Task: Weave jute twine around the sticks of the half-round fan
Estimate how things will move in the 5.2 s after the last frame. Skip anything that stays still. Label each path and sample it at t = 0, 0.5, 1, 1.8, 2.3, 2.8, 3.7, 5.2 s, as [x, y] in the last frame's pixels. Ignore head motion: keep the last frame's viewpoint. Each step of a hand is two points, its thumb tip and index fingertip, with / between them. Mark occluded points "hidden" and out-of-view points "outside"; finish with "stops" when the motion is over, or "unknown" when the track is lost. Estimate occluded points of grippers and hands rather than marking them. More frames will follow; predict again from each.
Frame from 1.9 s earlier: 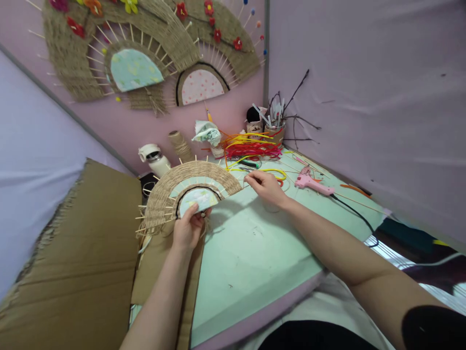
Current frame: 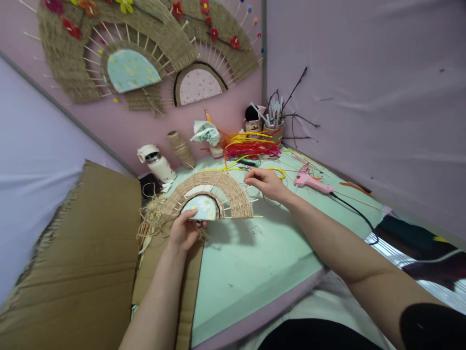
half-round woven jute fan: [204, 195] [197, 193] [206, 196] [212, 206] [211, 201] [218, 217] [223, 226] [229, 235]
strand of jute twine: [259, 196] [246, 194] [247, 193] [251, 193] [247, 192] stops
left hand: [197, 211]/[197, 205] [190, 202]/[192, 199] [194, 204]/[195, 200] [198, 205]/[200, 206] [197, 204]/[200, 203] [201, 204]/[202, 206] [206, 210]/[205, 208] [212, 215]/[213, 212]
right hand: [245, 181]/[246, 183] [239, 190]/[239, 194] [239, 189]/[239, 194] [244, 180]/[243, 183] [242, 189]/[239, 194] [243, 181]/[240, 185] stops

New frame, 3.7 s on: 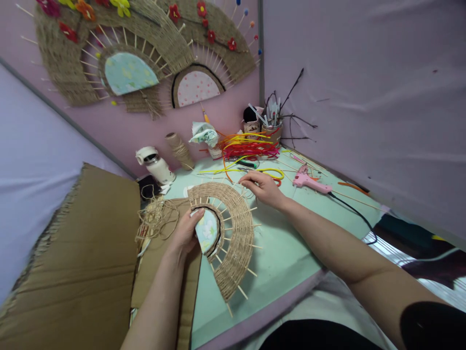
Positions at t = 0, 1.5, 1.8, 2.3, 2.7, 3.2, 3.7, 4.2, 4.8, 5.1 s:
half-round woven jute fan: [222, 227] [228, 237] [229, 242] [231, 242] [232, 248] [233, 261] [236, 253] [241, 245] [238, 253] [237, 251]
strand of jute twine: [246, 192] [244, 192] [244, 192] [239, 194] [238, 194] [244, 197] [236, 196] [243, 195] [252, 193] [250, 193]
left hand: [205, 211]/[204, 209] [211, 217]/[212, 213] [214, 220]/[217, 215] [214, 222]/[217, 213] [216, 228]/[221, 217] [219, 237]/[229, 224] [220, 235]/[227, 219] [223, 229]/[225, 217] [216, 208]/[221, 205] [214, 208]/[219, 203]
right hand: [242, 182]/[240, 185] [240, 184]/[238, 186] [239, 184]/[238, 188] [238, 196]/[235, 201] [236, 196]/[235, 202] [238, 188]/[235, 191] [235, 200]/[233, 205] [236, 205]/[236, 207] [232, 217]/[234, 218] [231, 218]/[233, 220]

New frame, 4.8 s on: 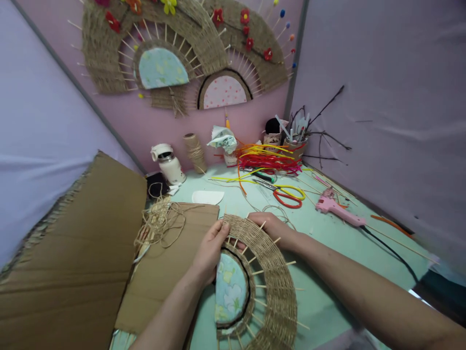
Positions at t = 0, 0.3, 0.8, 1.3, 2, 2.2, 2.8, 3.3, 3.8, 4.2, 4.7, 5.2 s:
half-round woven jute fan: [253, 284] [251, 281] [247, 288] [245, 294] [244, 324] [246, 330] [250, 341] [251, 323] [252, 322] [256, 337] [252, 320] [250, 322]
strand of jute twine: [274, 211] [271, 210] [272, 212] [275, 212] [270, 217] [251, 226] [281, 222] [283, 220] stops
left hand: [232, 223]/[235, 218] [229, 222]/[233, 216] [226, 222]/[235, 217] [225, 223]/[234, 219] [243, 240]/[250, 237] [249, 247]/[255, 234] [257, 256]/[258, 264] [243, 232]/[238, 228] [239, 230]/[237, 231] [234, 226]/[236, 232] [242, 232]/[233, 227] [233, 227]/[231, 232]
right hand: [248, 235]/[250, 237] [246, 237]/[248, 239] [247, 230]/[241, 234] [246, 225]/[240, 230] [245, 225]/[242, 229] [247, 224]/[245, 229] [246, 234]/[242, 240] [246, 235]/[243, 241] [247, 235]/[243, 242] [245, 239]/[240, 243] [252, 235]/[247, 244] [248, 230]/[243, 235]

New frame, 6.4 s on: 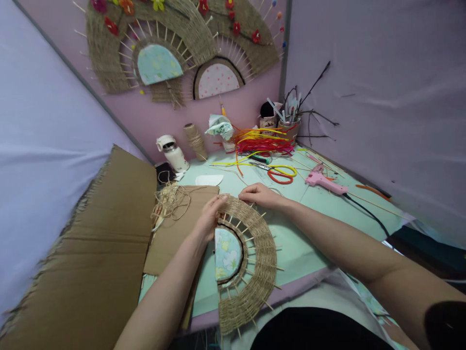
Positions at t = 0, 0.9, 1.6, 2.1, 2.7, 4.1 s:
half-round woven jute fan: [245, 253] [242, 245] [242, 238] [241, 230] [239, 228] [231, 214]
strand of jute twine: [251, 188] [238, 190] [240, 188] [243, 189] [244, 187] [246, 184]
left hand: [229, 197]/[230, 197] [227, 200]/[227, 190] [219, 195]/[219, 185] [212, 195]/[220, 185] [215, 197]/[223, 187] [202, 192]/[205, 184]
right hand: [238, 197]/[244, 205] [242, 184]/[243, 191] [246, 180]/[241, 188] [241, 189]/[247, 199] [244, 183]/[242, 193] [244, 182]/[248, 191]

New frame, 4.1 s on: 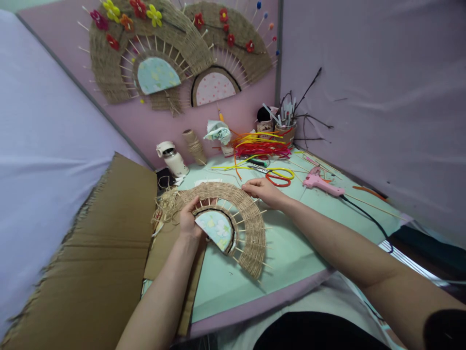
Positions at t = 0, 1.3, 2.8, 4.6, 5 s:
half-round woven jute fan: [229, 218] [229, 202] [214, 193] [190, 183] [198, 184]
strand of jute twine: [243, 189] [256, 185] [252, 186] hidden [244, 197]
left hand: [200, 197]/[204, 189] [216, 203]/[215, 189] [197, 196]/[197, 184] [176, 194]/[171, 182] [182, 194]/[178, 182]
right hand: [241, 186]/[245, 195] [252, 171]/[254, 178] [249, 180]/[247, 180] unknown

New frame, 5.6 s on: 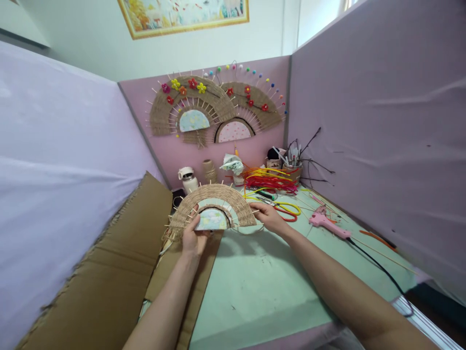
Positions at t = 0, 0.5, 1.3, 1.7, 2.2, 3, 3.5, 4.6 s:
strand of jute twine: [253, 228] [254, 225] [258, 224] [255, 223] [252, 220] [257, 230] [258, 241] [254, 214]
left hand: [201, 215]/[197, 204] [198, 215]/[194, 205] [207, 217]/[209, 212] [205, 216]/[205, 210] [205, 216]/[204, 211] [209, 221]/[209, 216] stops
right hand: [249, 210]/[243, 208] [253, 207]/[251, 210] [250, 207]/[255, 216] [253, 204]/[251, 204] [252, 206]/[252, 210] [253, 221]/[252, 217] [254, 215]/[252, 214] [255, 207]/[254, 205]

